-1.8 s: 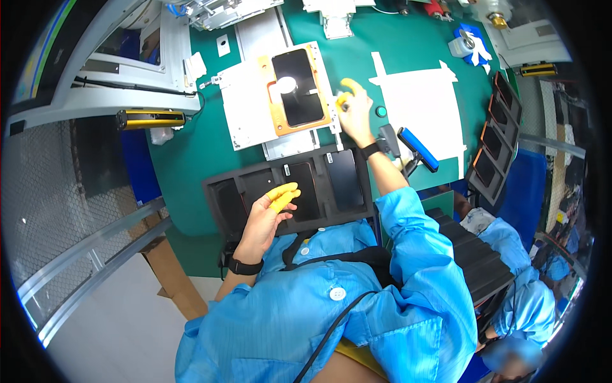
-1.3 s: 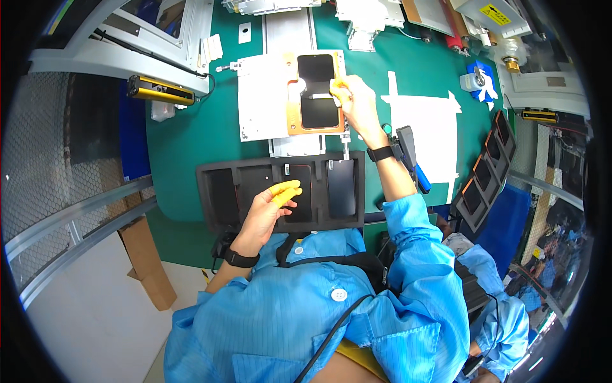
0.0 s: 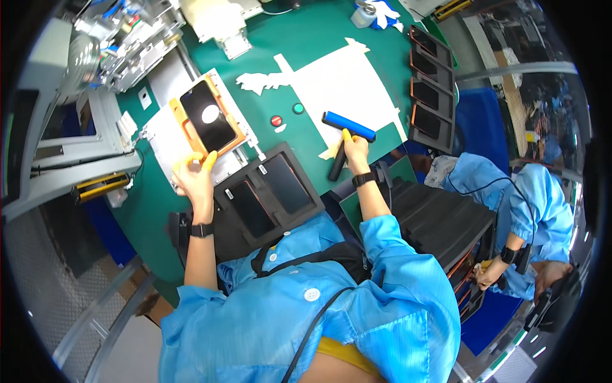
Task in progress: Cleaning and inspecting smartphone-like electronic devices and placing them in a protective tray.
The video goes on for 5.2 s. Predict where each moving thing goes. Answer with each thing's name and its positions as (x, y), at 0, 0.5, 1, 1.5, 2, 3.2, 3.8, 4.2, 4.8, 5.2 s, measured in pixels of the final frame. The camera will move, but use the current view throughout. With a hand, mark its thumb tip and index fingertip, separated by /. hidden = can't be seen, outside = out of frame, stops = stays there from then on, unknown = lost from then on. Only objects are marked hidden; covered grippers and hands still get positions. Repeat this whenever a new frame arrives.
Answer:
blue roller with black handle: (346, 134) (352, 121) (312, 124) (190, 150) (190, 131) (337, 137) (333, 134) stops
orange-edged smartphone: (208, 116) (208, 116) (208, 116) (208, 116) (208, 116) (208, 116) (208, 116) (208, 116) (193, 121) (181, 166)
orange-edged smartphone: (193, 239) (193, 239) (193, 239) (193, 239) (193, 239) (193, 239) (193, 239) (199, 230) (241, 114) (210, 115)
left hand: (215, 157)/(200, 158) (207, 206)/(202, 205) (213, 214)/(207, 212) (207, 236)/(204, 234) (201, 246)/(198, 243) (194, 248)/(192, 245) (159, 259)/(156, 254) (161, 208)/(159, 200) (202, 115)/(192, 114) (192, 162)/(174, 152)
right hand: (346, 129)/(348, 141) (352, 117)/(350, 127) (333, 109)/(336, 121) (230, 126)/(234, 123) (223, 112)/(234, 115) (339, 127)/(339, 135) (203, 233)/(209, 224) (217, 228)/(215, 217) (260, 103)/(264, 91) (237, 98)/(239, 86)

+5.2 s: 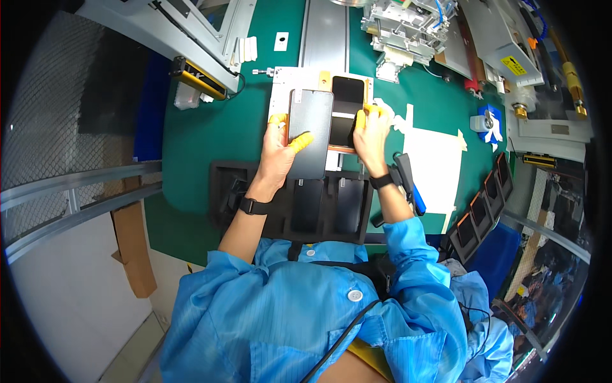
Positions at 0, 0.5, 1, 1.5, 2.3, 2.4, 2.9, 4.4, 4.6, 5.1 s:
blue roller with black handle: (415, 199) (409, 192) (365, 98) (362, 117) (417, 170) (417, 172) (424, 184) (409, 214) stops
orange-edged smartphone: (310, 134) (301, 143) (265, 176) (259, 178) (285, 176) (290, 176) (322, 190) (326, 261) stops
left hand: (314, 137)/(300, 114) (302, 146)/(287, 124) (270, 173)/(255, 150) (259, 176)/(248, 156) (279, 168)/(267, 145) (282, 167)/(270, 144) (311, 172)/(301, 146) (322, 231)/(323, 202) (322, 232)/(324, 204) (324, 237)/(325, 210)
right hand: (366, 114)/(375, 107) (408, 191)/(402, 196) (364, 100)/(365, 111) (363, 119)/(365, 127) (412, 169)/(411, 175) (411, 170)/(411, 176) (423, 180)/(419, 187) (340, 217)/(352, 194) (342, 219)/(352, 197) (341, 221)/(349, 203)

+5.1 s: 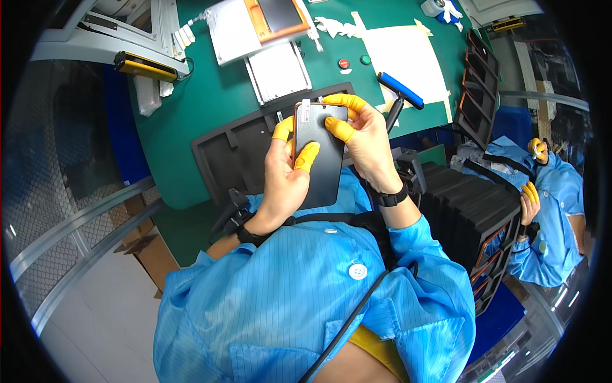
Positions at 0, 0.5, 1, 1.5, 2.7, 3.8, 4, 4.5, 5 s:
orange-edged smartphone: (319, 155) (315, 154) (303, 161) (257, 152) hidden hidden hidden hidden hidden
black foam tray: (479, 92) (479, 92) (479, 92) (479, 92) (406, 106) (276, 154) (278, 155) (253, 162) (258, 158)
orange-edged smartphone: (479, 48) (479, 48) (479, 48) (479, 48) (479, 48) (479, 48) (479, 48) (479, 48) (315, 134)
left hand: (317, 149)/(305, 120) (310, 145)/(300, 116) (299, 158)/(289, 130) (250, 146)/(237, 138) (361, 126)/(357, 104) (201, 189)/(192, 169) (204, 186)/(198, 166) (183, 181)/(179, 166) (267, 45)/(258, 47)
right hand: (326, 122)/(327, 103) (328, 131)/(329, 98) (307, 132)/(311, 118) (379, 117)/(380, 116) (431, 82)/(431, 85) (361, 133)/(366, 129) (361, 126)/(366, 122) (335, 134)/(337, 129) (330, 134)/(333, 126)

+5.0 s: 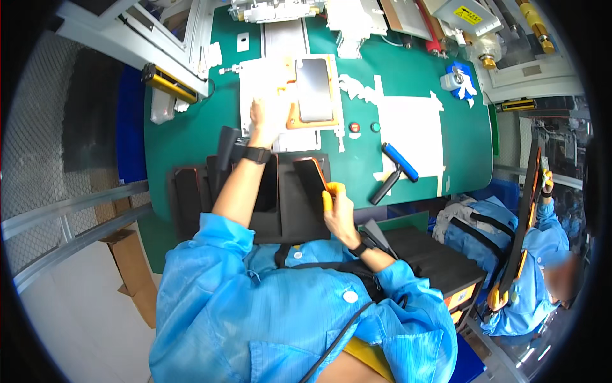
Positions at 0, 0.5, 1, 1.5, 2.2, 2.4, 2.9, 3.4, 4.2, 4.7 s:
blue roller with black handle: (398, 168) (398, 168) (398, 168) (397, 169) (398, 168) (401, 165) (403, 171) (402, 159) (336, 60) (331, 60)
orange-edged smartphone: (314, 89) (317, 90) (267, 116) (272, 157) (312, 206) (312, 197) stops
orange-edged smartphone: (312, 184) (352, 99) (320, 90) (315, 91) (315, 91) (315, 91) (313, 80) (286, 80) (317, 92) (317, 92)
left hand: (291, 95)/(281, 93) (312, 88)/(292, 86) (269, 118)/(264, 100) (276, 164)/(271, 143) (303, 207)/(296, 196) (303, 185)/(293, 170) (331, 98)/(297, 80) (304, 99)/(270, 79) (316, 132)/(283, 100) (284, 207)/(282, 200)
right hand: (327, 192)/(331, 186) (366, 102)/(370, 95) (332, 92)/(339, 84) (398, 173)/(402, 179) (395, 172)/(393, 181) (397, 164)/(395, 168) (401, 169)/(395, 177) (401, 159)/(394, 168) (330, 54)/(331, 70) (329, 52)/(330, 67)

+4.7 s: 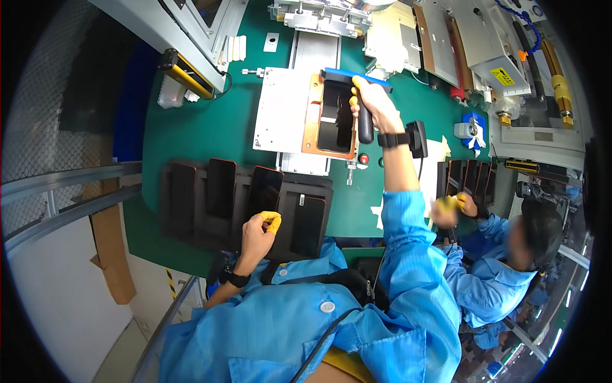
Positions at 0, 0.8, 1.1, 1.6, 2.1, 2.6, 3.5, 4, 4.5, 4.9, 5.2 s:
blue roller with black handle: (359, 87) (414, 184) (386, 205) (386, 207) (386, 207) (386, 207) (386, 207) (386, 207) (381, 204) (403, 187) (383, 216)
orange-edged smartphone: (265, 192) (265, 192) (265, 192) (265, 192) (251, 200) (279, 218) (256, 194) (252, 197) stops
clear protective film: hidden hidden hidden hidden hidden (332, 102) (215, 151) hidden hidden hidden hidden
left hand: (277, 223)/(276, 215) (254, 211)/(255, 203) (236, 213)/(238, 204) (190, 189)/(191, 182) (240, 112)/(239, 106) (342, 118)/(331, 114) (191, 150)/(188, 143) (155, 128)/(149, 131) (177, 133)/(171, 127) (261, 150)/(259, 144) (299, 151)/(289, 144)
right hand: (357, 78)/(355, 93) (415, 180)/(409, 186) (380, 204)/(381, 207) (269, 219)/(285, 196) (264, 212)/(270, 205) (281, 228)/(287, 222) (266, 207)/(273, 201) (280, 212)/(284, 211) (378, 198)/(374, 204) (400, 182)/(395, 191) (380, 212)/(373, 218)

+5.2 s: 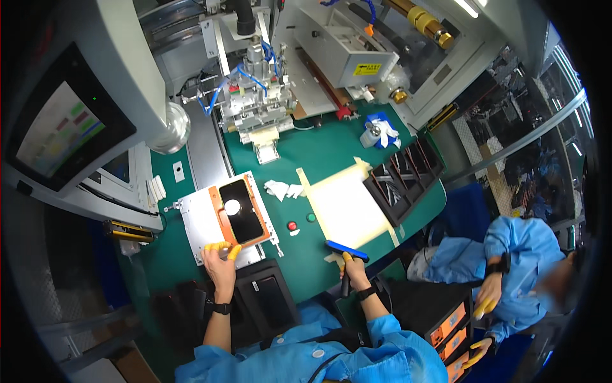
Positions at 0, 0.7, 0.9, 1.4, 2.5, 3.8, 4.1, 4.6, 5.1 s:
blue roller with black handle: (346, 256) (311, 208) (265, 181) (263, 232) (335, 241) stops
left hand: (236, 249)/(225, 247) (239, 244)/(229, 243) (232, 254)/(224, 253) (212, 293)/(207, 289) (180, 279)/(176, 277) (197, 260)/(193, 258) (194, 268)/(190, 264) (196, 272)/(193, 268) (200, 270)/(197, 267)
right hand: (343, 253)/(341, 261) (307, 212)/(310, 213) (260, 182)/(266, 189) (264, 238)/(272, 239) (317, 253)/(343, 240) (246, 305)/(247, 298) (242, 306)/(243, 299) (239, 304)/(241, 302) (326, 249)/(334, 255)

